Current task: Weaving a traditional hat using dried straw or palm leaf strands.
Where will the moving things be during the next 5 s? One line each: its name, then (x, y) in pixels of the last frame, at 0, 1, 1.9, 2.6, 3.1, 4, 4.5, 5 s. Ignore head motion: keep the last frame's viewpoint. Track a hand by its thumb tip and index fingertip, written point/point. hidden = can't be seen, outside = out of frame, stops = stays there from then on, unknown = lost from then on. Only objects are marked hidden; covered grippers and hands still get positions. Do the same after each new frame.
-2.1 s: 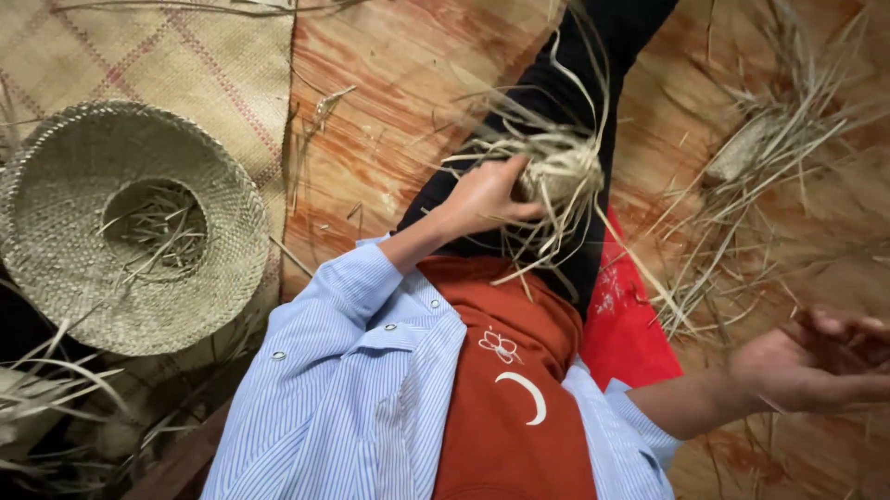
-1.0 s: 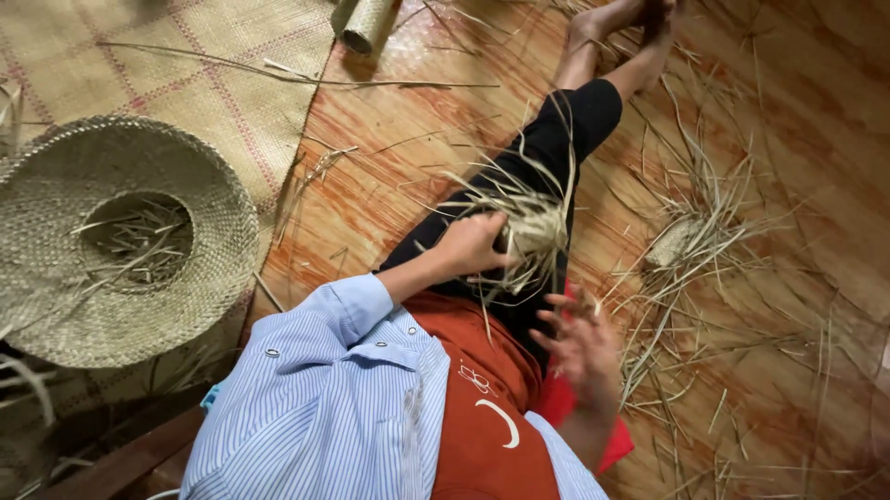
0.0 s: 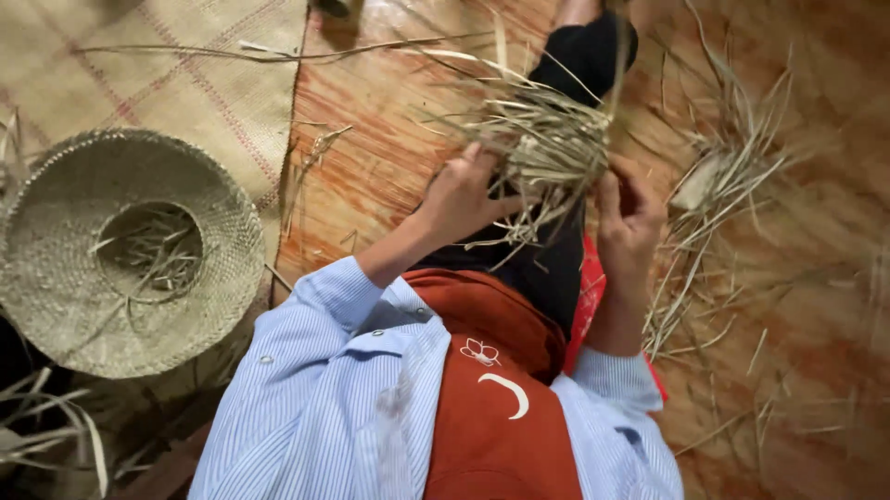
partly woven straw piece with loose strands: (559, 146) (537, 198) (531, 227) (526, 222) (494, 200) (505, 206) (512, 207) (521, 205)
left hand: (538, 207)/(510, 157) (517, 237)/(505, 200) (510, 238)/(495, 229) (510, 226)/(510, 197) (487, 183)/(488, 172) (483, 160)/(477, 152) (511, 201)/(510, 201) (514, 209)/(507, 205)
right hand: (601, 171)/(601, 154) (572, 201)/(570, 206) (547, 233)/(550, 232) (550, 226)/(550, 222) (509, 203)/(517, 192) (531, 207)/(532, 205) (535, 203)/(532, 203) (548, 203)/(540, 194)

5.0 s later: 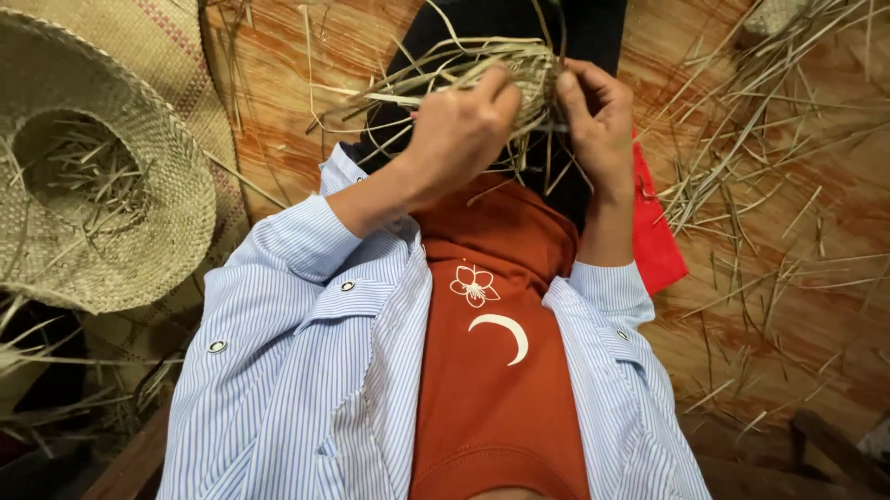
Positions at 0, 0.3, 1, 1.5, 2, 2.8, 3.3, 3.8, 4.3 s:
partly woven straw piece with loose strands: (523, 86) (532, 88) (552, 98) (539, 92) (551, 92) (546, 99) (549, 94) (548, 93) (544, 100)
left hand: (513, 93)/(503, 87) (508, 66)/(498, 64) (549, 40)/(546, 45) (513, 97)/(507, 86) (561, 94)/(531, 40) (535, 65)/(549, 44) (563, 91)/(556, 86) (532, 73)/(528, 67) (522, 71)/(522, 70)
right hand: (560, 80)/(549, 64) (556, 103)/(568, 75) (587, 92)/(583, 72) (576, 93)/(578, 82) (574, 83)/(575, 76) (579, 80)/(583, 65) (569, 80)/(582, 68) (579, 84)/(591, 81) (576, 86)/(596, 80)

